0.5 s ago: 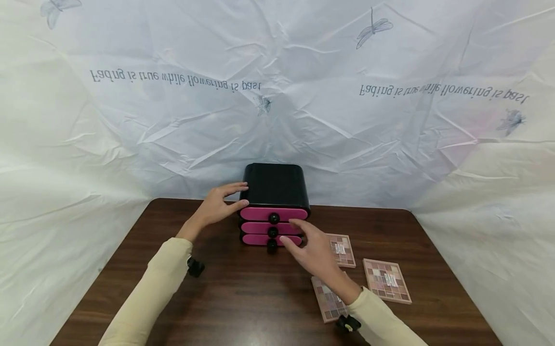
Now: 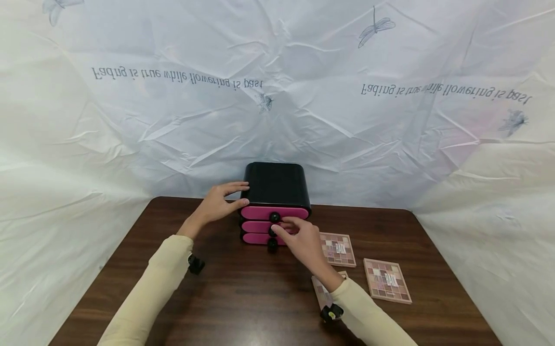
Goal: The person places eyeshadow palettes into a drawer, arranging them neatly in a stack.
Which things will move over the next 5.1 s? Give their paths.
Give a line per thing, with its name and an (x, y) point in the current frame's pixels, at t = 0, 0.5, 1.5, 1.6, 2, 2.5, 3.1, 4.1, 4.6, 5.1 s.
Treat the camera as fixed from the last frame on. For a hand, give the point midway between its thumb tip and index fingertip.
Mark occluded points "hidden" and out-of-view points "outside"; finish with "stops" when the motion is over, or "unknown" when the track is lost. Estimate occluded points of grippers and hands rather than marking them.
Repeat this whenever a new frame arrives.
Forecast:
pink drawer with black knob: (273, 211) (272, 211) (273, 218) (273, 220) (274, 224) (274, 227) (274, 232) (274, 235) stops
right hand: (277, 224) (274, 220) (274, 235) (274, 238) (274, 246) (274, 253) (274, 265) (273, 276) (282, 281) (320, 275)

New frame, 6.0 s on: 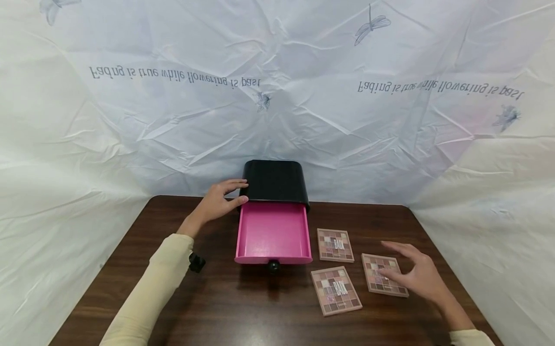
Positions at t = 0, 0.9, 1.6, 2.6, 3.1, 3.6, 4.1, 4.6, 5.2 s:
square eyeshadow palette: (383, 274) (383, 274) (389, 278) (387, 271) (380, 253) (364, 236) (336, 225) (296, 226) (267, 228)
right hand: (385, 259) (397, 272) (399, 279) (397, 274) (391, 256) (376, 240) (347, 229) (306, 227) (276, 229)

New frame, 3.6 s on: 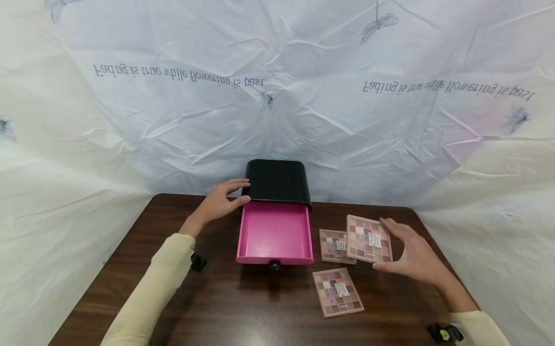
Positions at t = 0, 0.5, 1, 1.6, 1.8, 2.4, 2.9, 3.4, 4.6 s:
square eyeshadow palette: (369, 239) (340, 229) (299, 228) (270, 230) (267, 230) (266, 231) (267, 233) (268, 240) (268, 240)
right hand: (380, 243) (351, 232) (309, 229) (279, 231) (277, 232) (274, 231) (274, 234) (278, 230) (340, 262)

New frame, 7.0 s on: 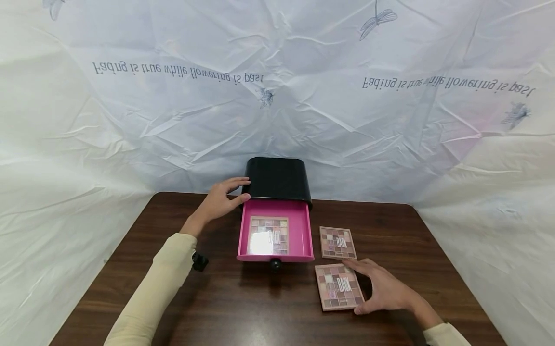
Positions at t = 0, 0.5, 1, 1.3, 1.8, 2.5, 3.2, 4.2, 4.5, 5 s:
square eyeshadow palette: (339, 286) (343, 272) (348, 254) (349, 243) (337, 231) (302, 227) (276, 226) (266, 233) stops
right hand: (350, 286) (355, 273) (360, 257) (362, 246) (351, 234) (316, 229) (287, 227) (276, 232) (284, 220) (320, 215)

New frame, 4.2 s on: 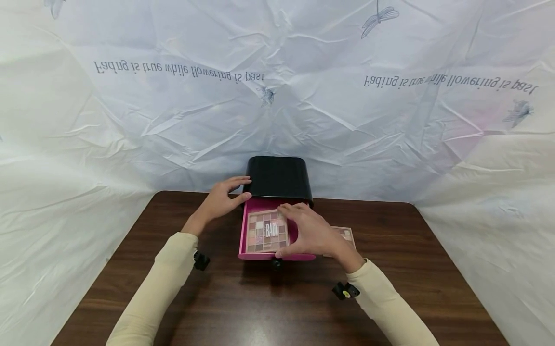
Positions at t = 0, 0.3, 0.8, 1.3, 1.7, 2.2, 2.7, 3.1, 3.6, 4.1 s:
square eyeshadow palette: (344, 236) (344, 236) (344, 236) (344, 236) (344, 236) (344, 236) (342, 240) (340, 241) (341, 235) (344, 219)
right hand: (277, 231) (285, 219) (322, 214) (342, 224) (348, 233) (345, 239) (347, 244) (348, 243) (351, 236) (355, 222)

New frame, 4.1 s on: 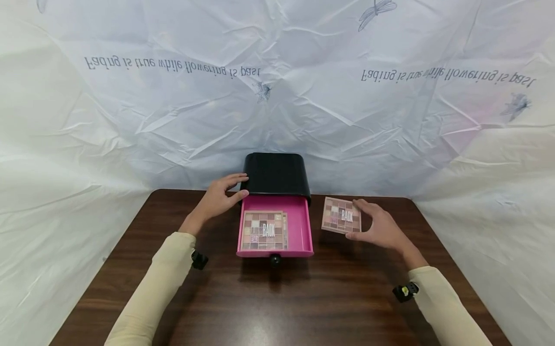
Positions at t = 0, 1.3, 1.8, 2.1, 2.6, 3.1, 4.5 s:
square eyeshadow palette: (342, 216) (303, 207) (280, 214) (274, 218) (269, 221) stops
right hand: (353, 218) (315, 210) (291, 217) (284, 219) (278, 221) (282, 217) (282, 281)

